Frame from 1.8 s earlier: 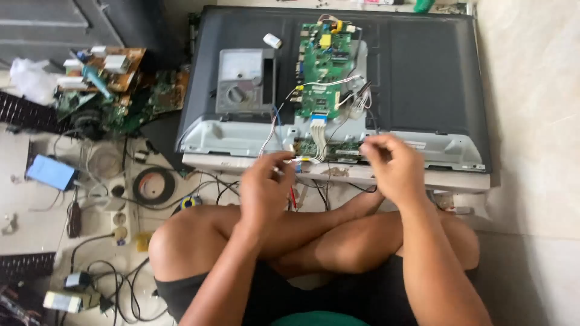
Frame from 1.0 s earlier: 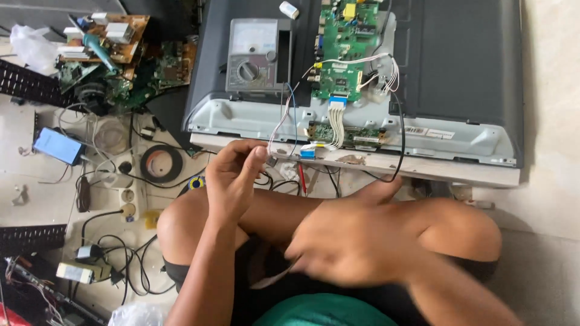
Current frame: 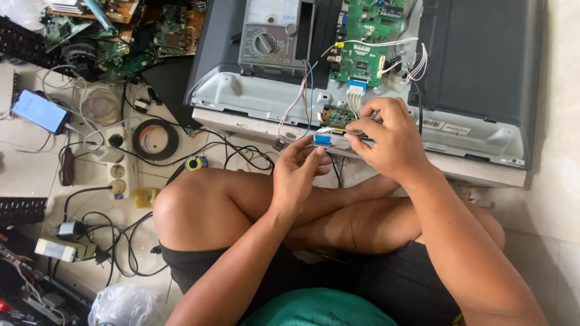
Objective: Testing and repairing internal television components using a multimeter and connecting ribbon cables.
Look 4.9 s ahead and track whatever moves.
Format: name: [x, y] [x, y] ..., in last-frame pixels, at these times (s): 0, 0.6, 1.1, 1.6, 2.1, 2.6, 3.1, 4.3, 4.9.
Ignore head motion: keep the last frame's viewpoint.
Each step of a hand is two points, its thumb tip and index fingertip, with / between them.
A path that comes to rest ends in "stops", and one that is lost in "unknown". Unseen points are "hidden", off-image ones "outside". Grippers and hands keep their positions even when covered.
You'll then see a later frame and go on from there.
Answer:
white ribbon cable with blue ends: [350, 120] [348, 117] [365, 109] [367, 103] [359, 96] [358, 98] [359, 109] [370, 123] [373, 106]
left hand: [320, 150]/[310, 140] [332, 125]/[327, 116] [340, 116]/[341, 110] [344, 111]/[346, 102] [356, 112]/[356, 108] [356, 115]/[342, 86] [354, 116]/[335, 107] [354, 154]/[350, 141] [356, 116]/[353, 102]
right hand: [350, 130]/[350, 127] [356, 125]/[343, 103] [373, 121]/[370, 96] [378, 115]/[381, 109] [375, 120]/[360, 109] [376, 117]/[358, 108] [370, 116]/[357, 108] [382, 107]/[380, 104] [399, 114]/[390, 93]

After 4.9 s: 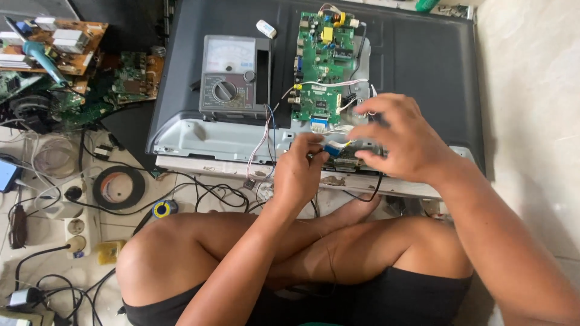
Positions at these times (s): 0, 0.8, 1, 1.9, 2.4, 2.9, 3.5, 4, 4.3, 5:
white ribbon cable with blue ends: [336, 141] [319, 131] [321, 129] [317, 131] stops
left hand: [321, 152]/[317, 138] [317, 153]/[309, 136] [309, 155]/[306, 150] [314, 150]/[303, 153] stops
right hand: [360, 149]/[349, 131] [344, 141]/[329, 139] [336, 133]/[328, 138] [335, 127]/[334, 137] [332, 128]/[335, 139] [339, 125]/[337, 140] [338, 126]/[341, 141] stops

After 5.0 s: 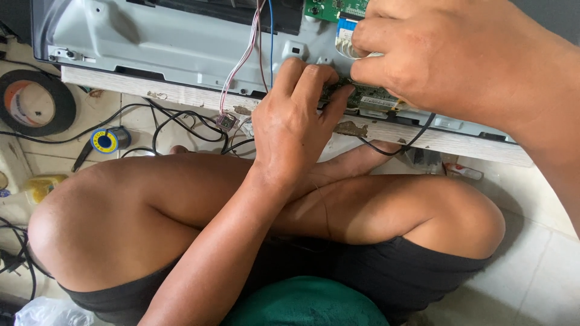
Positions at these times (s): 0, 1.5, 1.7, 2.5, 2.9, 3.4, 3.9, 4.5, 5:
white ribbon cable with blue ends: [348, 47] [348, 54] [348, 51] [349, 52] [350, 51] [349, 52] [348, 55] [349, 52] [362, 37]
left hand: [344, 85]/[328, 82] [348, 70]/[337, 70] [348, 68]/[337, 68] [360, 77]/[334, 70] [359, 73]/[332, 68] [348, 66]/[335, 67] [341, 64]/[333, 66] [387, 104]/[338, 75] [399, 129]/[348, 76]
right hand: [394, 42]/[397, 76] [384, 55]/[395, 69] [380, 51]/[398, 67] [381, 56]/[401, 69] [377, 53]/[397, 66] [384, 46]/[395, 64] [382, 49]/[402, 73] [391, 42]/[403, 67] [416, 92]/[356, 62]

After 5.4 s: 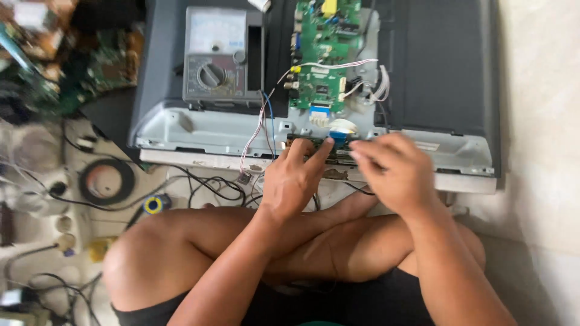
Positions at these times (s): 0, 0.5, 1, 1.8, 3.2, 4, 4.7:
left hand: [320, 158]/[329, 146] [324, 159]/[332, 147] [328, 145]/[321, 136] [326, 141]/[325, 141] [324, 142]/[324, 140] [304, 151]/[306, 147] [279, 168]/[258, 154]
right hand: [357, 151]/[352, 146] [349, 159]/[341, 159] [352, 138]/[350, 128] [363, 141]/[359, 141] [350, 142]/[355, 140] [373, 151]/[373, 145] [303, 235]/[304, 217]

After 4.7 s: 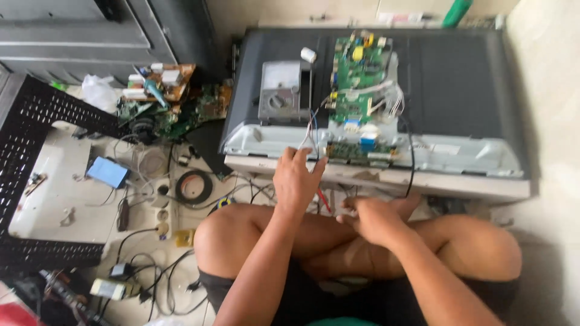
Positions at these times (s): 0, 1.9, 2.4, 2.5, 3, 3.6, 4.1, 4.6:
red multimeter probe: [324, 199] outside [293, 100] hidden hidden hidden hidden hidden
black multimeter probe: hidden hidden [300, 90] [276, 87] hidden hidden hidden hidden
left hand: [324, 162]/[308, 152] [292, 154]/[299, 153] [262, 117]/[252, 107] [269, 119]/[255, 105] [277, 119]/[262, 106] [277, 113]/[259, 101] [287, 115]/[261, 98] [289, 115]/[265, 99]
right hand: [342, 219]/[345, 208] outside [284, 95]/[287, 103] [266, 93]/[278, 100] [266, 94]/[285, 96] [273, 96]/[274, 96] [278, 105]/[287, 96] [270, 90]/[282, 95]

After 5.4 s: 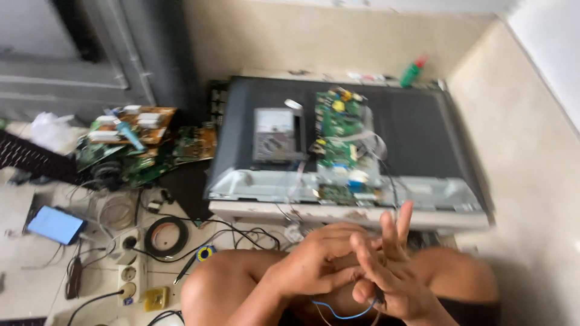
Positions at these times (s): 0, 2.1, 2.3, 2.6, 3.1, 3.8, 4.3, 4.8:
red multimeter probe: hidden hidden hidden hidden [360, 279] [393, 216] [391, 208] [388, 204]
black multimeter probe: hidden hidden hidden hidden [304, 251] [345, 207] stops

